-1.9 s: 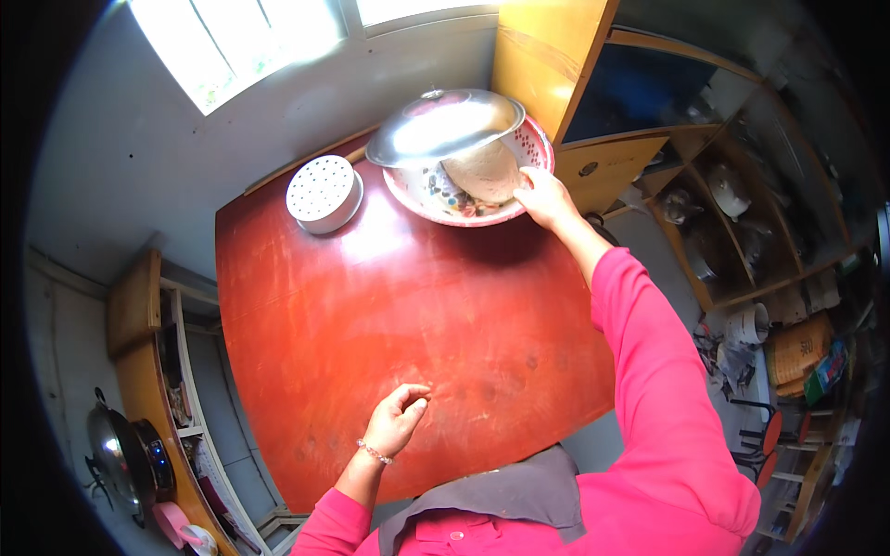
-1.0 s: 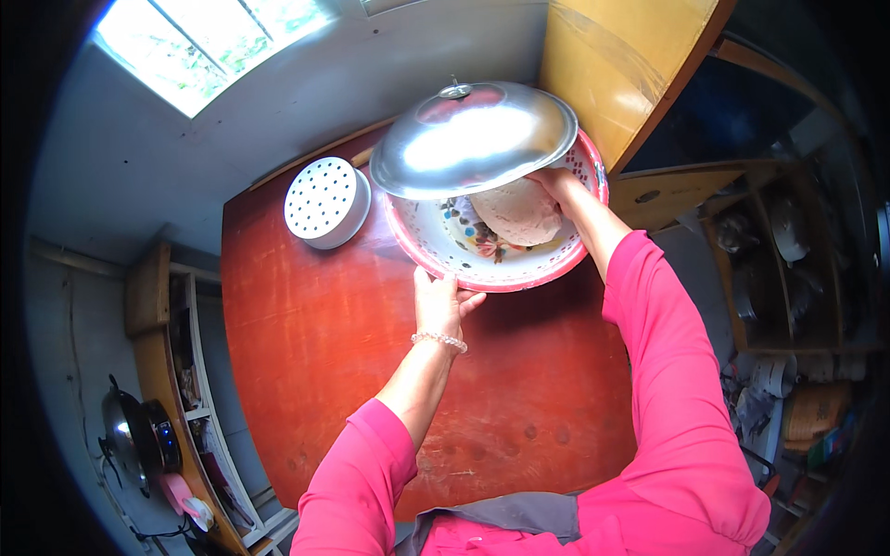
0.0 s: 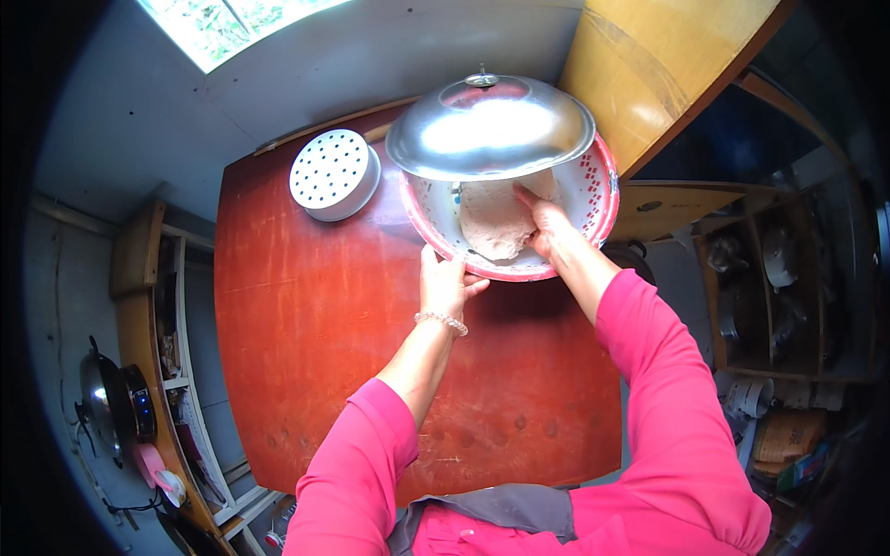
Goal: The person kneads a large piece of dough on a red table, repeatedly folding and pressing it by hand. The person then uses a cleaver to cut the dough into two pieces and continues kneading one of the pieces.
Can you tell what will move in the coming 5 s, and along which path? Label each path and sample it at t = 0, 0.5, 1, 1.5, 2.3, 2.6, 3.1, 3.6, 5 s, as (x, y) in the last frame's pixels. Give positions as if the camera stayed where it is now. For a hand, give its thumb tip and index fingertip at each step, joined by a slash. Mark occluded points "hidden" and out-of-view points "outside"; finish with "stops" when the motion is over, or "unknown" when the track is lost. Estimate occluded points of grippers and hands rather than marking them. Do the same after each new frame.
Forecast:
large white dough: (496, 218) (536, 215) (512, 345) (402, 365) (431, 362) (459, 354) stops
small scrap of dough: hidden hidden hidden hidden hidden (497, 342) (518, 180) hidden hidden
left hand: (460, 250)/(445, 240) (462, 243)/(450, 236) (400, 288)/(404, 286) (317, 344)/(319, 336) (489, 266)/(492, 256) (489, 265)/(496, 256) (496, 258)/(500, 254) (501, 253)/(504, 256) (503, 252)/(505, 255)
right hand: (513, 184)/(517, 187) (559, 183)/(538, 190) (545, 337)/(536, 274) (430, 382)/(405, 377) (436, 364)/(435, 358) (496, 336)/(480, 331) (520, 185)/(514, 185) (515, 138)/(517, 132) (554, 167)/(554, 165)

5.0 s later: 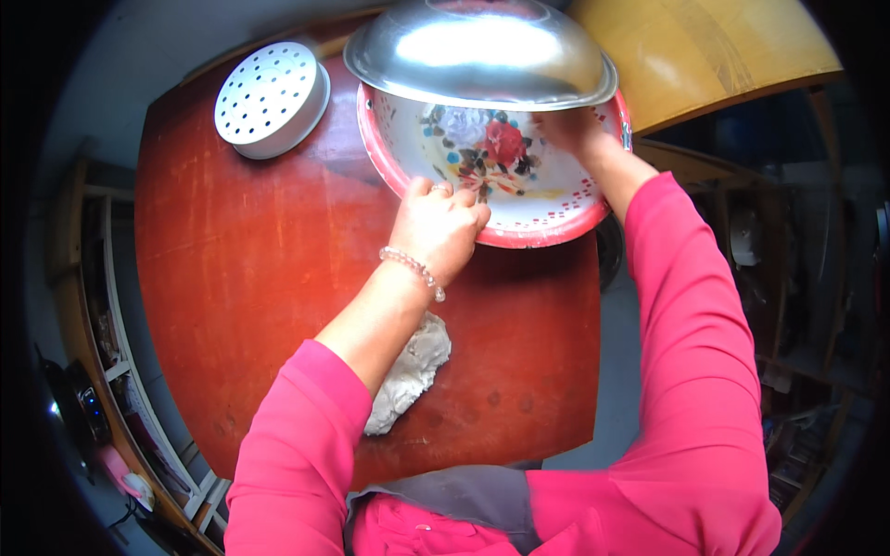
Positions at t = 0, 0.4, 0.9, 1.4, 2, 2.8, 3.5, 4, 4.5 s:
large white dough: (410, 370) (410, 370) (410, 370) (410, 370) (361, 378) (347, 361) (335, 425) (328, 358) (328, 357)
left hand: (465, 222)/(468, 227) (458, 223)/(465, 221) (455, 223)/(463, 222) (311, 284)/(314, 249) (334, 328)/(324, 305) (332, 323)/(318, 294) (335, 397)/(333, 343) (301, 316)/(299, 285) (297, 324)/(304, 271)
right hand: (534, 115)/(534, 112) (499, 182)/(502, 179) (550, 102)/(551, 100) (424, 326)/(401, 325) (394, 307)/(408, 315) (325, 279)/(338, 283) (312, 351)/(331, 338) (303, 283)/(314, 286) (304, 275)/(320, 264)

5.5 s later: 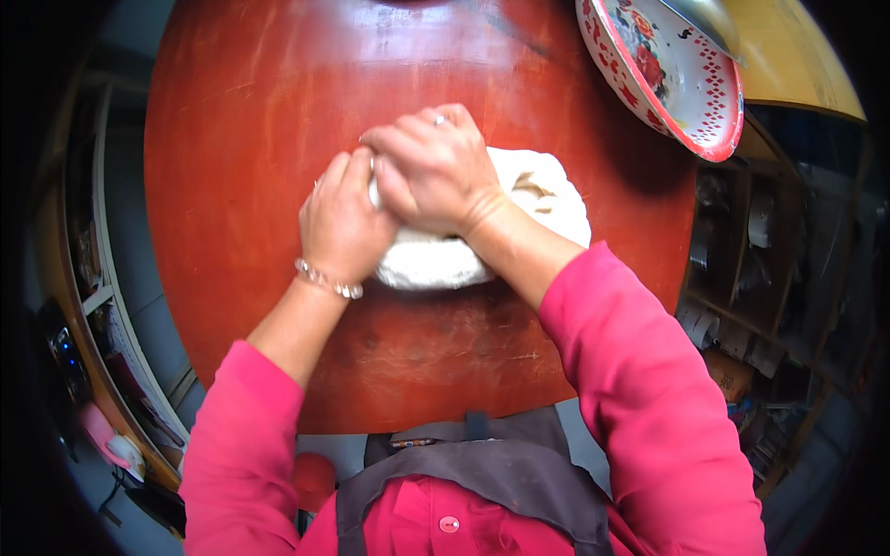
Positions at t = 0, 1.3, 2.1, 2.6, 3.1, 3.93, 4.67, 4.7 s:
large white dough: (473, 222) (457, 207) (460, 257) (442, 191) (449, 255) (425, 144) (429, 204) (429, 192)
left hand: (398, 179)/(375, 159) (444, 94)/(427, 99) (438, 257)/(420, 216) (410, 135)/(404, 132) (381, 208)/(371, 197) (358, 66)/(353, 75) (377, 188)/(395, 143) (377, 170)/(395, 126)
right hand: (382, 164)/(385, 150) (467, 121)/(468, 124) (487, 281)/(493, 247) (495, 120)/(492, 114) (487, 285)/(491, 251) (488, 72)/(483, 65) (453, 205)/(463, 172) (460, 182)/(464, 154)

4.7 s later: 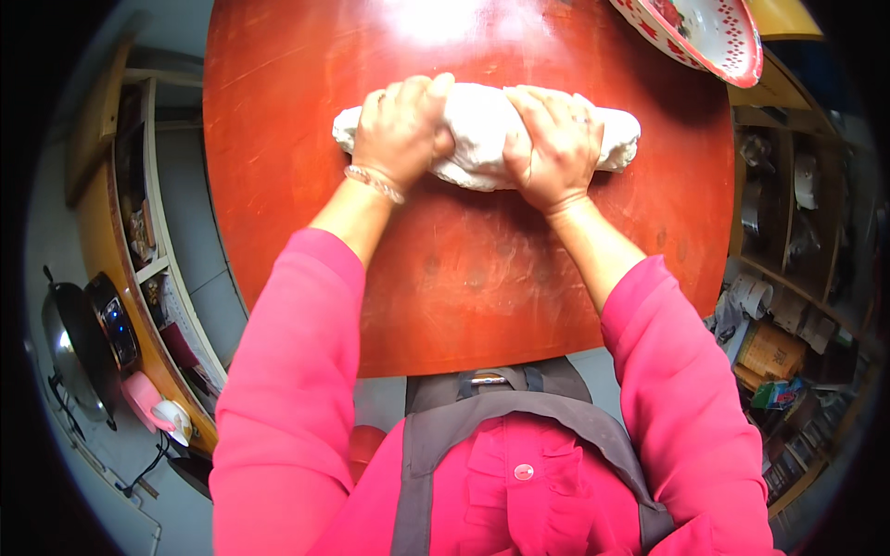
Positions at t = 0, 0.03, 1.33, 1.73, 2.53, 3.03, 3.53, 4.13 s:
large white dough: (483, 135) (481, 125) (510, 119) (502, 98) (492, 133) (473, 57) (506, 176) (512, 150)
left hand: (432, 128)/(445, 84) (430, 112)/(443, 71) (518, 96)/(507, 79) (499, 20)/(486, 25) (438, 129)/(418, 103) (392, 31)/(386, 22) (485, 122)/(478, 121) (532, 83)/(521, 90)
right hand: (505, 132)/(510, 104) (508, 111)/(509, 88) (543, 97)/(538, 83) (519, 21)/(520, 18) (531, 175)/(529, 133) outside/(513, 0) (540, 159)/(534, 143) (550, 98)/(544, 94)

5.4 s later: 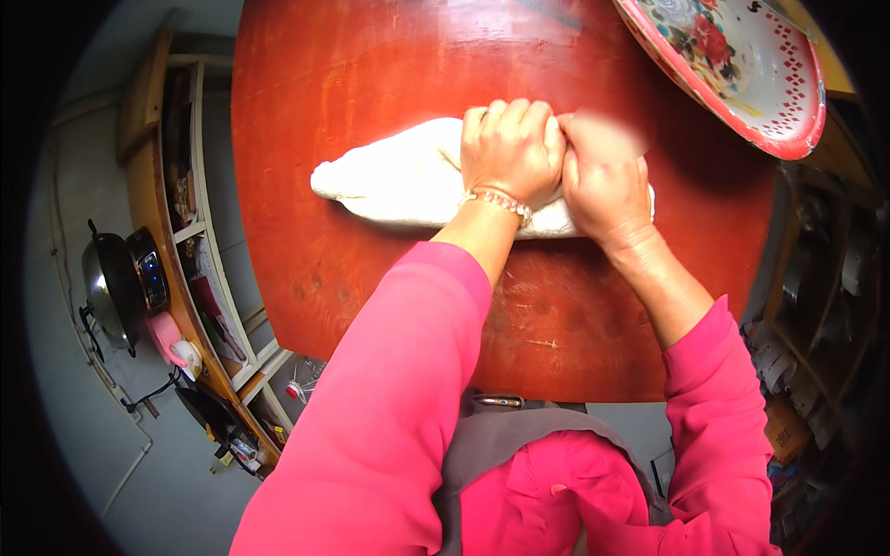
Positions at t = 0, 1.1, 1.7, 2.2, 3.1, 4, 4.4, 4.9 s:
large white dough: (466, 178) (494, 189) (487, 152) (469, 205) (464, 172) (460, 134) (454, 211) (440, 226)
left hand: (550, 119)/(541, 129) (472, 144)/(469, 132) (482, 62)/(474, 71) (430, 183)/(423, 157) (412, 95)/(401, 100) (373, 71)/(380, 74) (388, 163)/(391, 163) (480, 227)/(482, 192)
right hand: (566, 139)/(563, 137) (549, 171)/(543, 147) (533, 99)/(543, 83) (528, 245)/(521, 213) (510, 169)/(514, 153) (531, 68)/(536, 71) (510, 174)/(521, 165) (479, 219)/(487, 204)

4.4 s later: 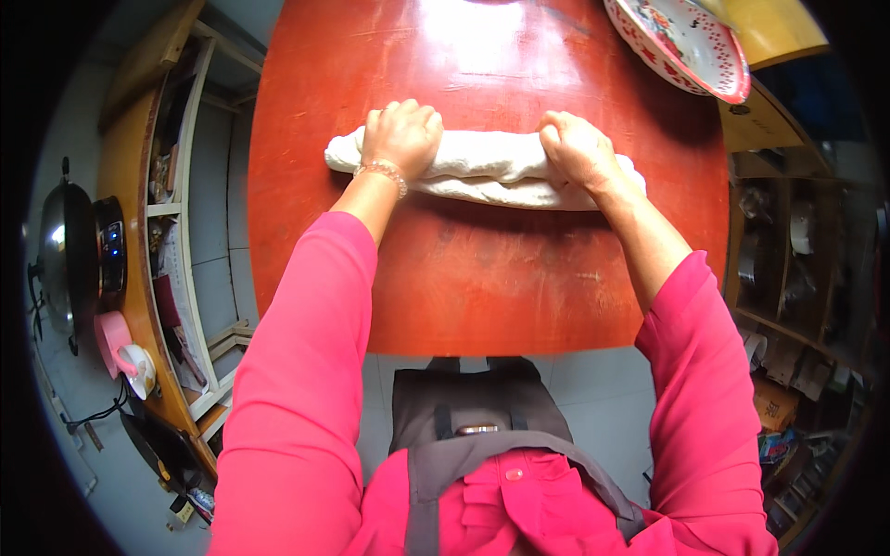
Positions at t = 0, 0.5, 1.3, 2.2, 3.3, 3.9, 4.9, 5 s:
large white dough: (487, 167) (480, 173) (495, 143) (512, 147) (503, 145) (488, 144) (489, 121) (494, 114)
left hand: (432, 115)/(427, 122) (526, 164)/(525, 136) (487, 51)/(487, 70) (527, 99)/(519, 98) (476, 105)/(470, 105) (471, 85)/(464, 94) (467, 66)/(462, 76) (469, 60)/(463, 72)
right hand: (542, 128)/(541, 130) (514, 169)/(518, 158) (486, 99)/(489, 97) (546, 98)/(547, 96) (542, 115)/(534, 98) (529, 118)/(524, 113) (546, 65)/(541, 64) (546, 51)/(542, 56)

